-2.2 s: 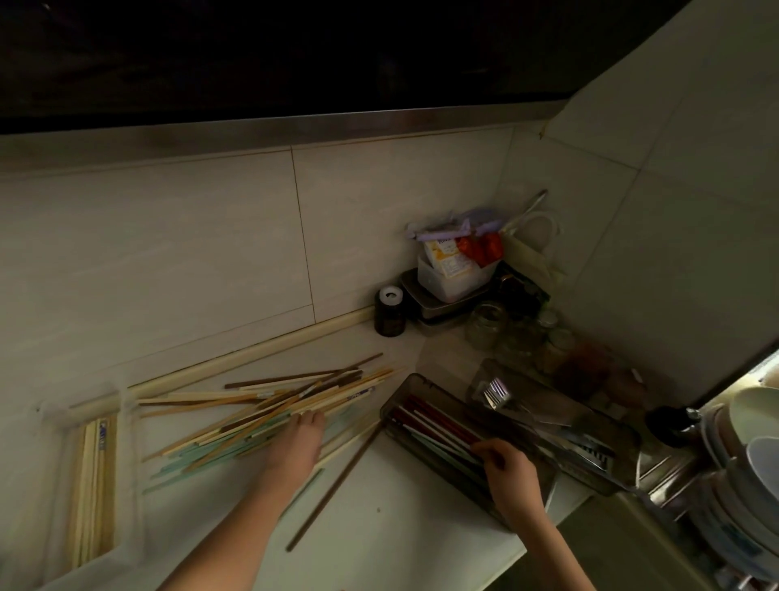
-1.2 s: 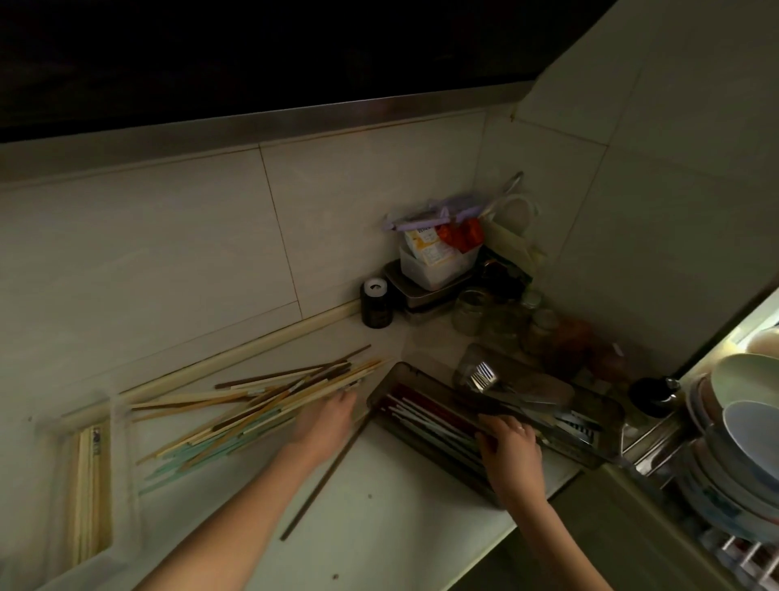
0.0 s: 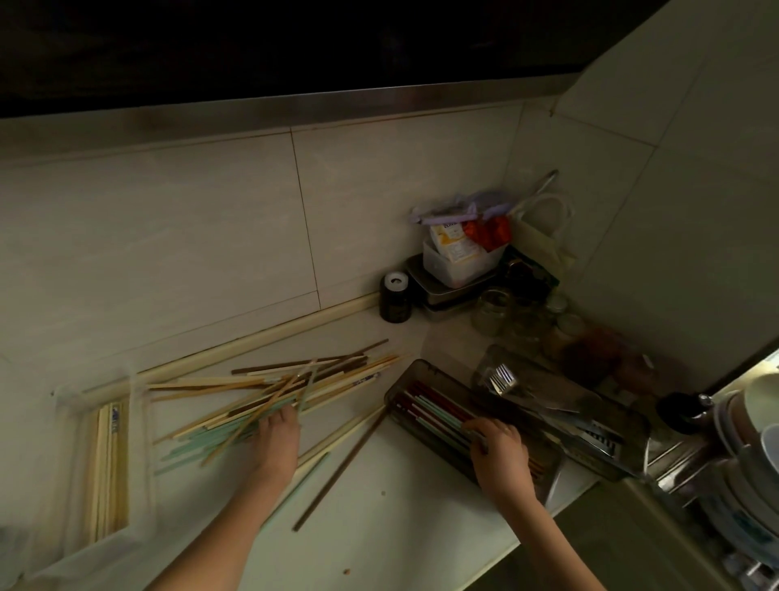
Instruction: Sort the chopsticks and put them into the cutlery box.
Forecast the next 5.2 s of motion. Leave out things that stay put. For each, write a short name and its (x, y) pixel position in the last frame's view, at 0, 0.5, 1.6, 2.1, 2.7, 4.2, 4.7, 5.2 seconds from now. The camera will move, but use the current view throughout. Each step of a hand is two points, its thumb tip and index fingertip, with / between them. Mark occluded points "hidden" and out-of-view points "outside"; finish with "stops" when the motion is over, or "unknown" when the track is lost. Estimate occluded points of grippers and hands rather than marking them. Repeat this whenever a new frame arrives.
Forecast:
tan chopstick with printed end: (259, 412) (214, 384) stops
mint green chopstick: (292, 417) (411, 410) (460, 431) hidden hidden hidden hidden hidden
mint green chopstick: (293, 491) hidden (286, 484) (372, 430) (469, 437) hidden hidden hidden
mint green chopstick: hidden hidden hidden hidden hidden (285, 402) (438, 395) (460, 424)
left hand: (295, 432)/(287, 423) (394, 416)/(410, 392) (316, 496)/(314, 473) (398, 442)/(403, 412) (338, 409)/(350, 394) (326, 383)/(331, 375) (408, 387)/(403, 388) (286, 428)/(289, 412)
right hand: (474, 440)/(462, 420) (458, 424)/(445, 401) (494, 443)/(486, 430) (419, 414)/(414, 399) (508, 434)/(505, 428) (439, 404)/(433, 390) (498, 408)/(487, 399) (476, 422)/(471, 409)

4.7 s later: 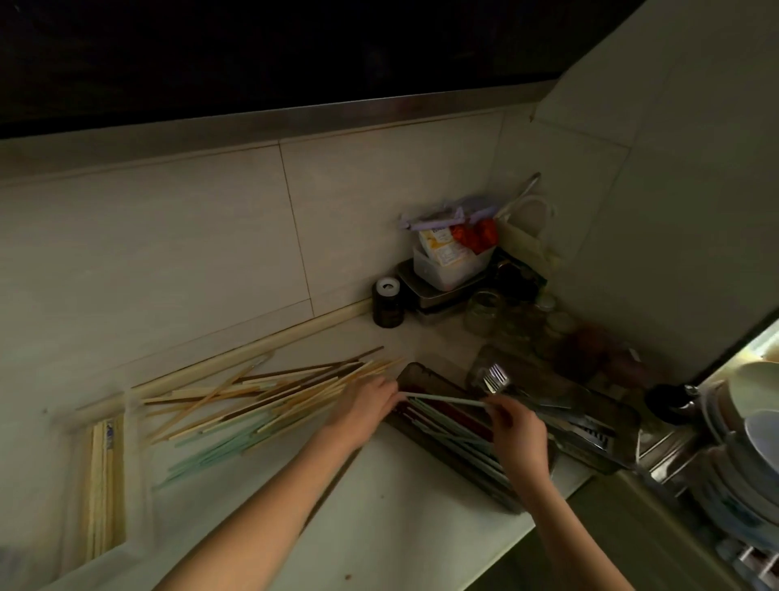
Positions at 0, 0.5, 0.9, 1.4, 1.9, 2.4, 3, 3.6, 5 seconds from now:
mint green chopstick: (432, 397) (454, 424) hidden hidden hidden hidden hidden hidden hidden
mint green chopstick: hidden (235, 442) (233, 441) (241, 433) (360, 415) (468, 423) hidden hidden hidden
mint green chopstick: hidden hidden hidden hidden hidden (226, 442) (225, 437) (233, 431) (455, 429)
left hand: (402, 390)/(397, 391) (282, 437)/(285, 421) (267, 431)/(263, 423) (266, 423)/(263, 422) (412, 409)/(406, 392) (361, 402)/(358, 396) (228, 442)/(236, 423) (238, 433)/(239, 435) (255, 436)/(257, 434)
right hand: (492, 407)/(480, 399) (471, 422)/(465, 409) (462, 422)/(453, 412) (465, 426)/(450, 415) (414, 408)/(409, 410) (501, 430)/(497, 420) (487, 444)/(478, 434) (489, 444)/(479, 436) (493, 438)/(485, 428)

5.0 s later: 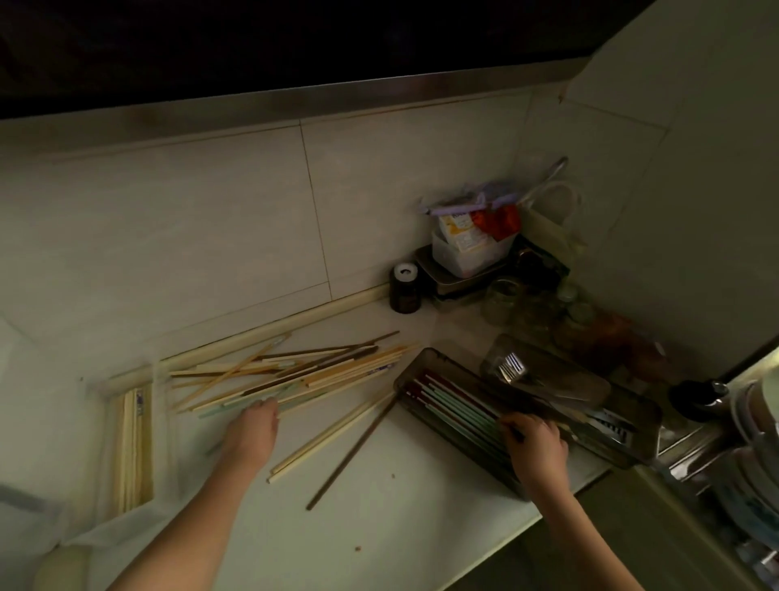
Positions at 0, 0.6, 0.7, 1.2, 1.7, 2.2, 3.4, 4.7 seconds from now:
mint green chopstick: (262, 411) (261, 414) (261, 414) (303, 399) (434, 390) (449, 393) (467, 414) hidden
mint green chopstick: hidden hidden hidden hidden (280, 413) (280, 413) (269, 415) (402, 397)
left hand: (274, 411)/(276, 410) (255, 416)/(260, 406) (257, 415)/(258, 411) (304, 394)/(317, 377) (410, 397)/(417, 387) (414, 397)/(423, 384) (264, 413)/(264, 410) (390, 402)/(392, 389)
right hand: (507, 426)/(499, 416) (508, 430)/(499, 422) (509, 431)/(500, 422) (489, 415)/(483, 399) (490, 396)/(481, 390) (484, 399)/(478, 396) (517, 433)/(503, 420) (522, 420)/(508, 405)

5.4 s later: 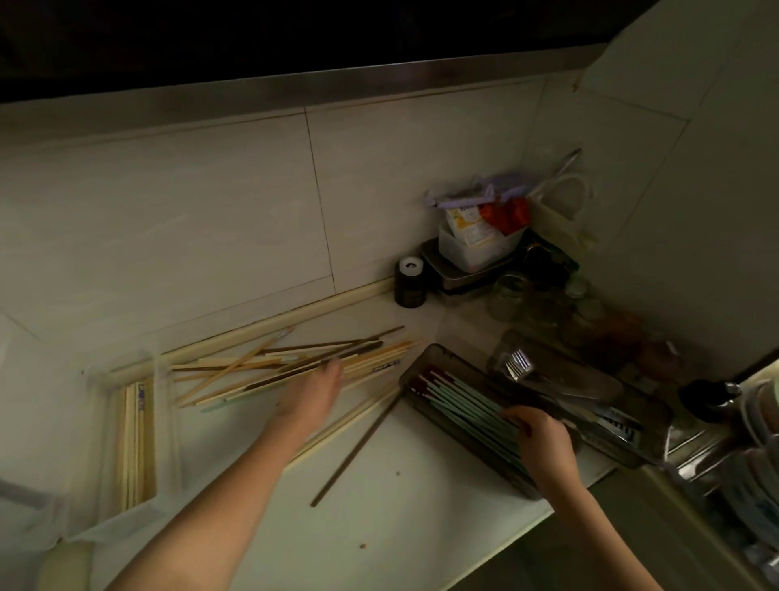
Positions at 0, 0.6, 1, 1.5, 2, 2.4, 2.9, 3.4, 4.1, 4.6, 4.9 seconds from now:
mint green chopstick: (256, 391) (258, 389) (254, 387) (366, 381) (491, 400) (490, 411) hidden hidden hidden hidden hidden
left hand: (340, 372)/(338, 366) (244, 399)/(251, 384) (243, 389)/(244, 383) (366, 384)/(376, 369) (443, 380)/(445, 373) (400, 380)/(408, 372) (317, 387)/(319, 365) (309, 374)/(311, 366) (306, 380)/(297, 361) (290, 374)/(295, 361) (280, 380)/(287, 360)
right hand: (523, 428)/(499, 411) (510, 430)/(484, 416) (509, 429)/(483, 417) (465, 393)/(457, 367) (529, 414)/(527, 413) (544, 433)/(534, 422) (531, 437)/(520, 423) stops

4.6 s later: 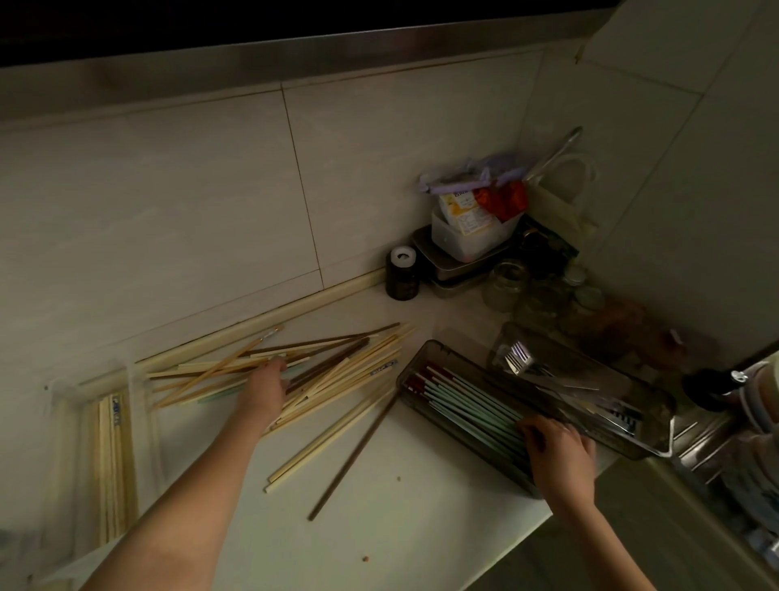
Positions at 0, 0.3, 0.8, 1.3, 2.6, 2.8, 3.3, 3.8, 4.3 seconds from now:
dark brown chopstick: (354, 456) (354, 456) (354, 456) (354, 456) (354, 456) (354, 456) (354, 456) (354, 456) (353, 404)
bunch of wooden chopsticks: (329, 377) (329, 377) (329, 377) (329, 377) (329, 377) (327, 376) (323, 396) (328, 399) (329, 389)
mint green chopstick: (248, 383) (248, 383) (246, 386) (247, 398) (478, 412) hidden hidden hidden hidden
left hand: (278, 379)/(282, 364) (267, 385)/(274, 362) (262, 389)/(268, 372) (257, 387)/(264, 362) (335, 379)/(323, 347) (323, 373)/(296, 337) (327, 423)/(305, 381) (343, 416)/(308, 371) (327, 420)/(329, 382)
right hand: (530, 432)/(519, 419) (531, 430)/(519, 420) (531, 433)/(519, 421) (531, 432)/(518, 420) (515, 433)/(507, 406) (491, 433)/(482, 404) (320, 402)/(312, 365) (344, 402)/(332, 368) (373, 436)/(349, 406)

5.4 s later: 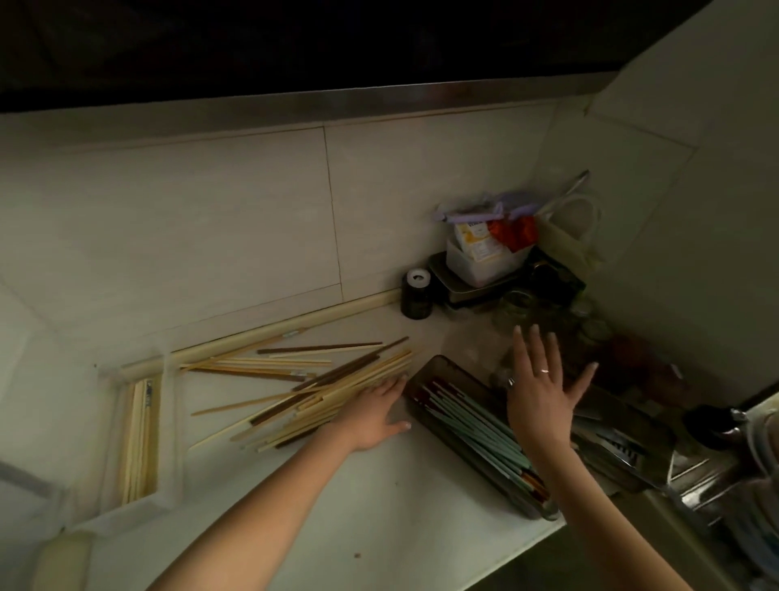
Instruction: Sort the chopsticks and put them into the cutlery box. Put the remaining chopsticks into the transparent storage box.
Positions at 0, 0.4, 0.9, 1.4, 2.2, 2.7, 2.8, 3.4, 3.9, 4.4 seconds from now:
dark brown chopstick: (335, 422) (335, 422) (335, 422) (335, 422) (335, 422) (335, 422) (335, 422) (314, 467) (161, 396) (143, 402)
pale bamboo chopstick: hidden hidden (328, 420) (321, 435) (207, 432) (165, 431) (162, 424) (142, 442) hidden hidden
left hand: (410, 418)/(403, 370) (237, 421)/(206, 383) (167, 462)/(165, 439) (174, 464)/(166, 424) (168, 399)/(182, 409) (173, 405)/(188, 401) (166, 403)/(181, 397) (131, 432)/(151, 396) (172, 388)/(193, 404) (157, 394)/(164, 392)
right hand: (524, 385)/(522, 326) (355, 424)/(319, 397) (331, 425)/(299, 400) (320, 428)/(304, 414) (218, 438)/(200, 429) (199, 433)/(156, 413) (200, 429)/(150, 406) (265, 467)/(280, 466) (172, 433)/(143, 428) (221, 415)/(159, 412)

